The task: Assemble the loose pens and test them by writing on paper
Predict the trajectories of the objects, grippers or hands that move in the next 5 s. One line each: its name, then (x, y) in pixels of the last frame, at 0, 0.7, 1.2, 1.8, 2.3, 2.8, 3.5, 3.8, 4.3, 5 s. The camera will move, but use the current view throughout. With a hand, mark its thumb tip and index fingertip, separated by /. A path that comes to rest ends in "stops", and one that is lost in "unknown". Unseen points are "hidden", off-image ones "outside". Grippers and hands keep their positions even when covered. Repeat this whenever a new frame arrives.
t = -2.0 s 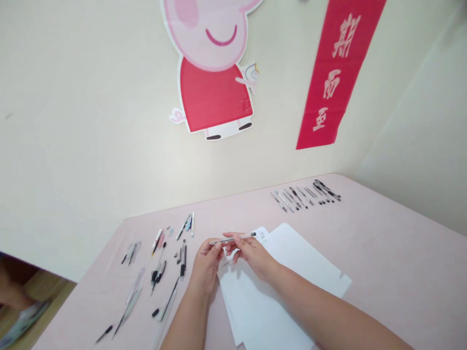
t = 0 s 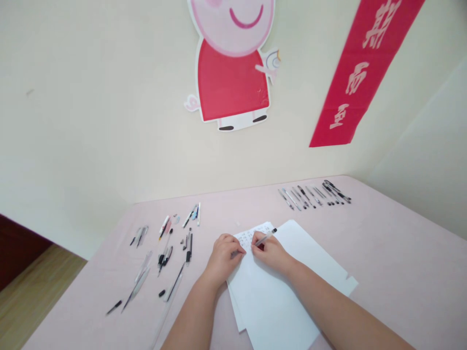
clear pen with black end plug: (266, 238) (273, 230) (270, 235) (245, 229) (239, 225) (241, 239) (252, 232) (257, 225) (249, 228) (247, 224)
left hand: (242, 255)/(247, 255) (242, 254)/(247, 255) (242, 254)/(246, 255) (232, 241)/(236, 238) (231, 242)/(236, 239) (234, 238)/(236, 233) (230, 234)/(229, 233) (231, 238)/(231, 234) (232, 239)/(234, 235) (234, 240)/(234, 237)
right hand: (255, 248)/(254, 250) (256, 237)/(260, 239) (257, 233)/(253, 235) (247, 229)/(242, 221) (241, 228)/(237, 219) (236, 236)/(234, 228) (240, 228)/(234, 220) (245, 222)/(240, 229) (239, 227)/(240, 232) (236, 227)/(240, 231)

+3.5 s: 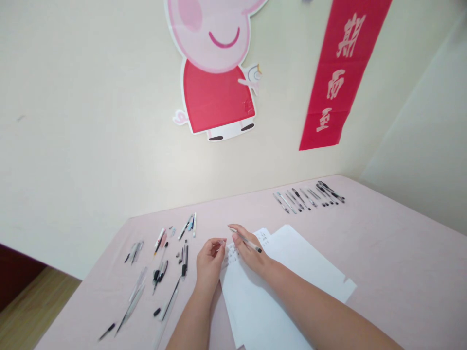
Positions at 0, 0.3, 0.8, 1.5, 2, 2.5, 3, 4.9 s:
clear pen with black end plug: (246, 240) (251, 233) (244, 236) (241, 233) (237, 235) (237, 236) (238, 233) hidden
right hand: (234, 237)/(228, 229) (238, 230)/(234, 238) (233, 237)/(234, 242) (230, 236)/(235, 240) (232, 235)/(231, 240) (232, 235)/(231, 240) (234, 231)/(233, 231) unknown

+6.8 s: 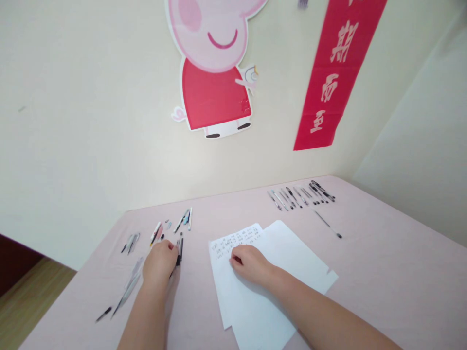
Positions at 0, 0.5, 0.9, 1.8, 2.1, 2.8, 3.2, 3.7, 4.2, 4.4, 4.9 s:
clear pen with black grip: (180, 250) (182, 246) (184, 244) (219, 241) (219, 241) (193, 232) (187, 231) (187, 232) (187, 232) (187, 232) (202, 235)
left hand: (176, 246)/(175, 251) (181, 251)/(178, 255) (182, 254)/(180, 256) (228, 245)/(226, 246) (228, 246)/(227, 248) (199, 231)/(199, 232) (191, 231)/(193, 230) (191, 230)/(192, 230) (192, 229)/(193, 230) (192, 229)/(193, 230) (210, 236)/(210, 234)
right hand: (234, 260)/(234, 266) (233, 260)/(235, 266) (234, 260)/(235, 267) (232, 247)/(230, 251) (232, 253)/(229, 252) (238, 249)/(234, 247) (238, 249)/(234, 249) (238, 248)/(234, 248) (239, 245)/(234, 245) (239, 242)/(234, 242) (237, 242)/(235, 239)

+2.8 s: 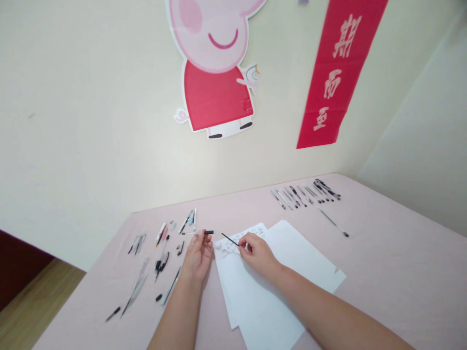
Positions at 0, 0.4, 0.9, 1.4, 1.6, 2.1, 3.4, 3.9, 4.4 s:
clear pen with black grip: (198, 232) (193, 232) (192, 233) (193, 233) (192, 233) (208, 236) (206, 237) (200, 244) (211, 247)
left hand: (205, 232)/(204, 232) (197, 232)/(198, 231) (197, 231)/(197, 231) (198, 230)/(198, 231) (198, 230)/(198, 231) (216, 237)/(216, 234) (210, 239)/(207, 234) (203, 247)/(200, 240) (212, 251)/(213, 247)
right hand: (243, 249)/(239, 247) (244, 249)/(240, 249) (244, 248)/(240, 248) (244, 245)/(239, 245) (245, 241)/(239, 242) (243, 242)/(240, 239) (228, 250)/(222, 245) (188, 257)/(176, 257) (199, 242)/(198, 238)

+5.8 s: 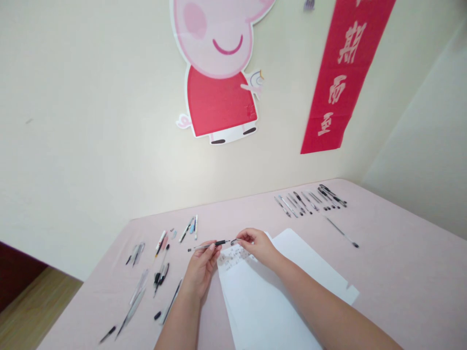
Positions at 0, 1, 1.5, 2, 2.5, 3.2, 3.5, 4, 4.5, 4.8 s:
clear pen with black grip: (209, 246) (213, 247) (214, 248) (214, 247) (214, 247) (214, 248) (215, 249) (220, 251) (259, 225) (273, 234)
left hand: (215, 246)/(214, 242) (221, 248)/(220, 244) (222, 249)/(222, 244) (222, 249)/(222, 245) (222, 249)/(222, 245) (218, 245)/(222, 245) (219, 247)/(223, 245) (225, 249)/(228, 250) (232, 257)/(234, 252) (231, 258)/(234, 255)
right hand: (238, 242)/(236, 240) (234, 246)/(232, 246) (234, 242)/(237, 254) (234, 243)/(237, 252) (233, 244)/(237, 253) (234, 246)/(235, 251) (235, 246)/(237, 254) (230, 255)/(232, 251) (250, 235)/(248, 235) (259, 240)/(259, 243)

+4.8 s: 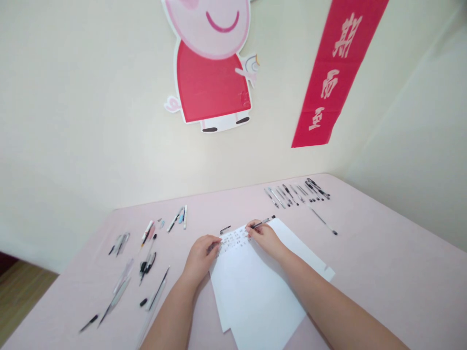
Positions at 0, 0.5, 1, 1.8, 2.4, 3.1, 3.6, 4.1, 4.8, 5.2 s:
clear pen with black grip: (261, 223) (273, 222) (271, 225) (259, 238) stops
left hand: (220, 246)/(223, 243) (223, 251)/(224, 253) (224, 254)/(224, 256) (225, 255)/(224, 255) (225, 262)/(241, 259) stops
right hand: (247, 229)/(247, 231) (257, 228)/(258, 232) (254, 233)/(254, 233) (247, 249)/(244, 248) (247, 250)/(245, 250) stops

